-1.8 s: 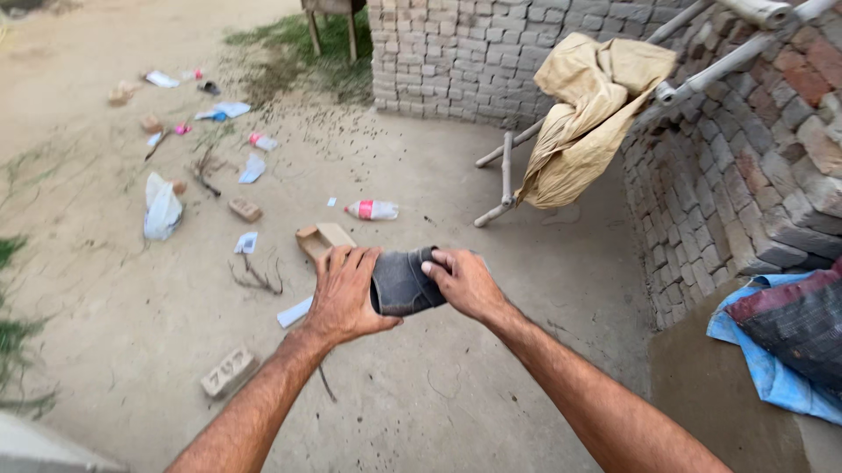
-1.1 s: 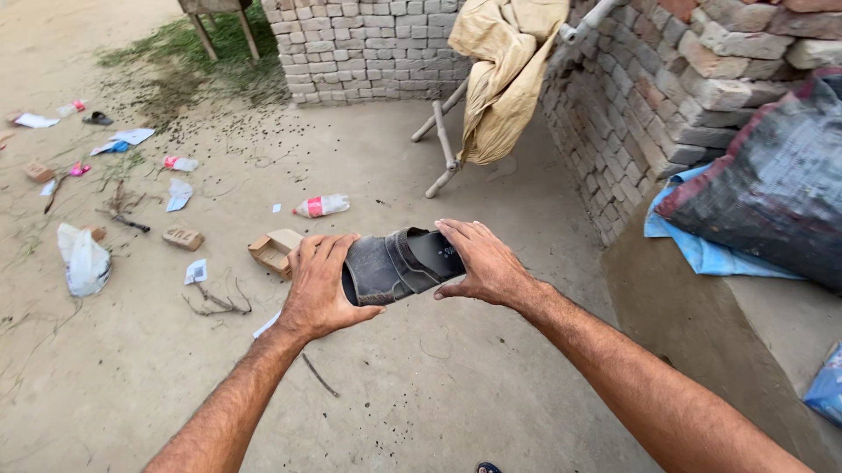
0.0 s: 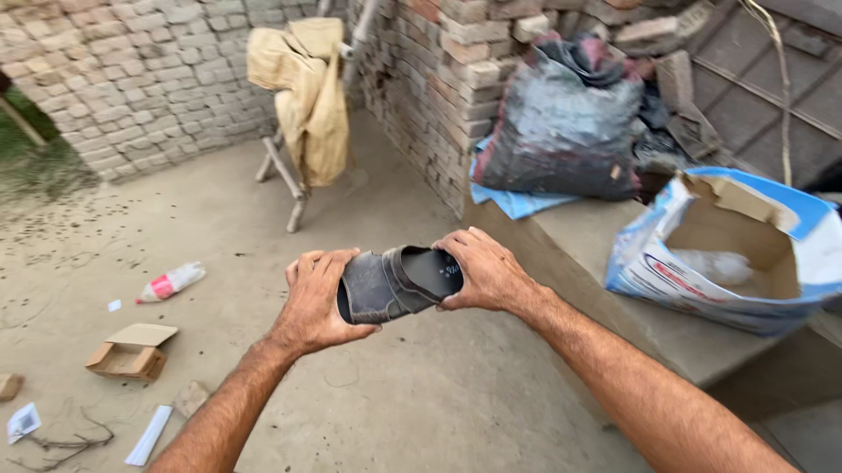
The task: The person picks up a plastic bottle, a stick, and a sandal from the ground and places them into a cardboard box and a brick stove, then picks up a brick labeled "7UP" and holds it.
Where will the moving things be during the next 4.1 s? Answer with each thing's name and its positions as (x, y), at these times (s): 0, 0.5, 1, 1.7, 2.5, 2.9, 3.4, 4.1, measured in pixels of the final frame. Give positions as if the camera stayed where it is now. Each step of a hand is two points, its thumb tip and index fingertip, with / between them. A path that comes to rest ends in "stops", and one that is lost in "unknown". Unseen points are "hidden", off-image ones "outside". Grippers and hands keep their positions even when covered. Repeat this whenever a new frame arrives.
dark gray sandal: (399, 282) (559, 280) (649, 271) (682, 250) (722, 223) (739, 217) (738, 216) (719, 222)
left hand: (373, 332)/(357, 252) (506, 317)/(509, 236) (578, 303)/(597, 232) (616, 277)/(642, 214) (659, 250)/(687, 194) (673, 246)/(696, 194) (687, 248)/(694, 199) (672, 246)/(685, 210)
right hand: (443, 309)/(437, 249) (577, 315)/(583, 252) (656, 320)/(675, 259) (689, 304)/(720, 251) (726, 278)/(756, 233) (731, 259)/(754, 223) (732, 229)/(732, 225) (719, 236)/(720, 239)

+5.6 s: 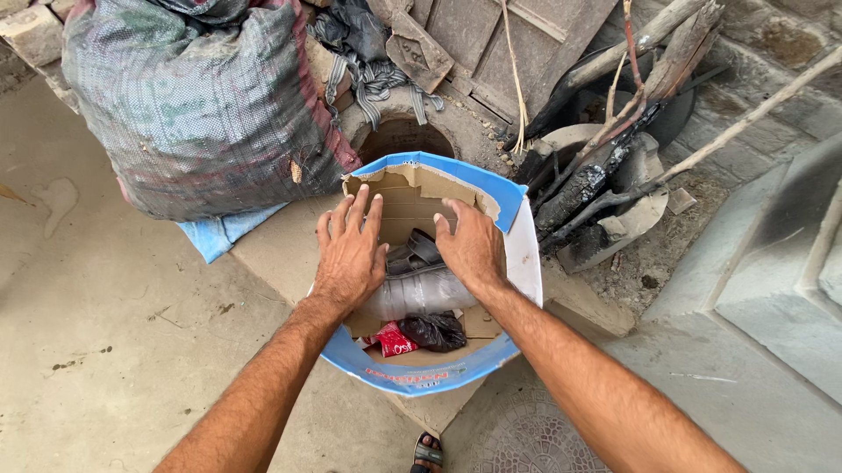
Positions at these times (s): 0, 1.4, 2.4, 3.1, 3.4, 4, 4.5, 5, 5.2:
left hand: (380, 250)/(376, 199) (32, 460)/outside unknown
right hand: (440, 221)/(449, 206) (81, 398)/(103, 325) outside outside outside outside outside outside outside

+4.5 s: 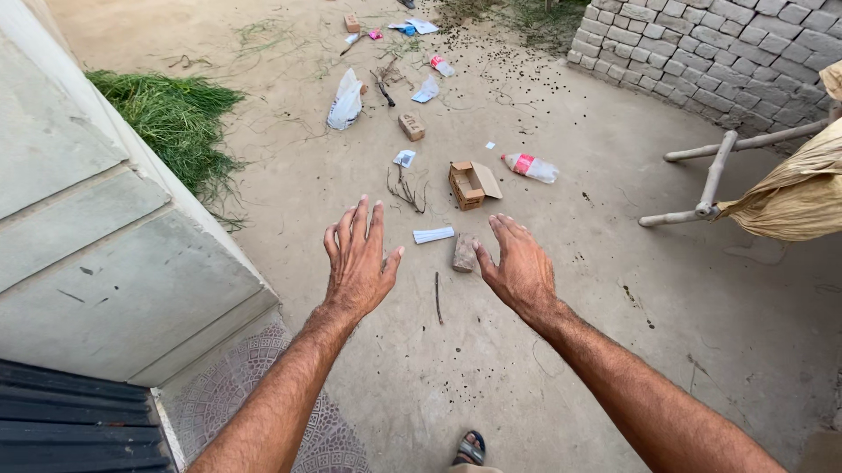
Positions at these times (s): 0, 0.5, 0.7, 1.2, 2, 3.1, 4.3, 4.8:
thin brown stick: (437, 298) (437, 298) (437, 298) (437, 298) (437, 298) (437, 298) (421, 298) (415, 285)
left hand: (396, 253)/(376, 206) (392, 226)/(375, 183) (386, 220)/(365, 177) (375, 202)/(354, 165) (390, 248)/(380, 221) (401, 305)/(398, 285) (399, 313)/(399, 294) (385, 293)/(396, 277)
right hand: (477, 248)/(496, 219) (464, 223)/(480, 195) (462, 212)/(478, 185) (444, 203)/(457, 183) (441, 253)/(453, 240) (430, 311)/(436, 308) (431, 320)/(433, 319) (445, 300)/(444, 296)

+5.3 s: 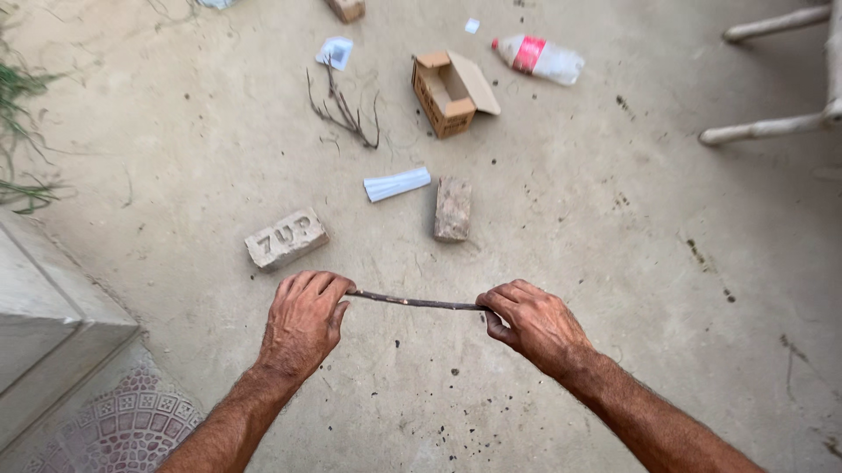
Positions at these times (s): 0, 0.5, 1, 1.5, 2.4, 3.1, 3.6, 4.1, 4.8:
thin brown stick: (414, 302) (461, 335) hidden hidden hidden hidden hidden hidden hidden
left hand: (345, 306)/(349, 288) (325, 327)/(342, 289) (363, 421)/(361, 345) outside unknown
right hand: (488, 322)/(481, 300) (568, 306)/(556, 283) (799, 337)/(780, 290) outside unknown

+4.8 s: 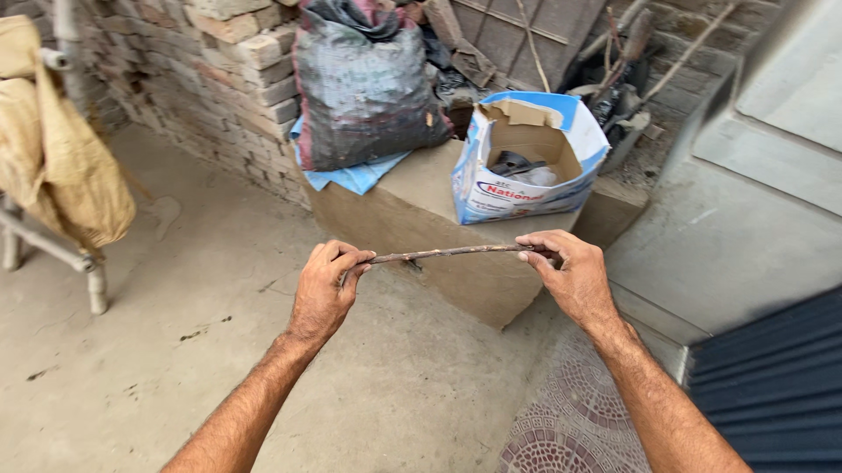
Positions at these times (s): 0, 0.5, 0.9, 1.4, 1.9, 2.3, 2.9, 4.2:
thin brown stick: (447, 251) (475, 230) (483, 216) (505, 215) (549, 228) (579, 256) (577, 245) (641, 154)
left hand: (369, 266)/(371, 256) (402, 236)/(407, 227) (419, 223)/(423, 215) (444, 217)/(450, 210) (477, 227)/(484, 219) (499, 246)/(507, 238) (508, 239)/(516, 234) (556, 176)/(560, 166)
right hand: (522, 258)/(522, 239) (547, 255)/(552, 239) (556, 250)/(564, 234) (578, 256)/(586, 243) (624, 271)/(631, 256) (653, 300)/(660, 285) (650, 298)/(660, 283) (692, 181)/(697, 173)

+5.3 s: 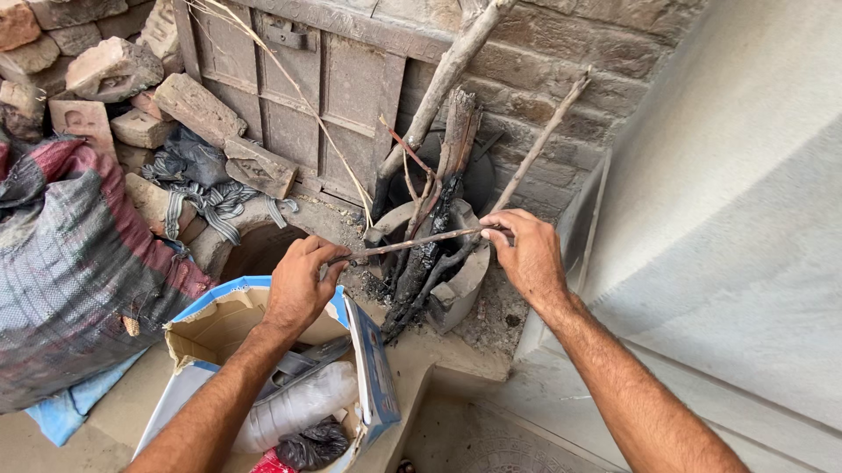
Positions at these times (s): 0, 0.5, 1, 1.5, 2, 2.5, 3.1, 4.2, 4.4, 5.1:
thin brown stick: (418, 242) (423, 226) (427, 225) (429, 246) (432, 258) (432, 258) (432, 258) hidden hidden hidden
left hand: (346, 268)/(346, 254) (359, 249)/(360, 234) (379, 234)/(379, 223) (377, 238)/(379, 226) (377, 236)/(379, 226) (384, 211)/(380, 185) (374, 215)/(358, 181) (364, 319)/(328, 283) (336, 346)/(294, 312) outside
right hand: (483, 236)/(484, 224) (483, 207)/(482, 196) (477, 207)/(474, 198) (468, 222)/(465, 216) (466, 218)/(462, 210) (458, 203)/(474, 168) (454, 212)/(474, 174) (447, 264)/(446, 211) (422, 277)/(420, 223) outside

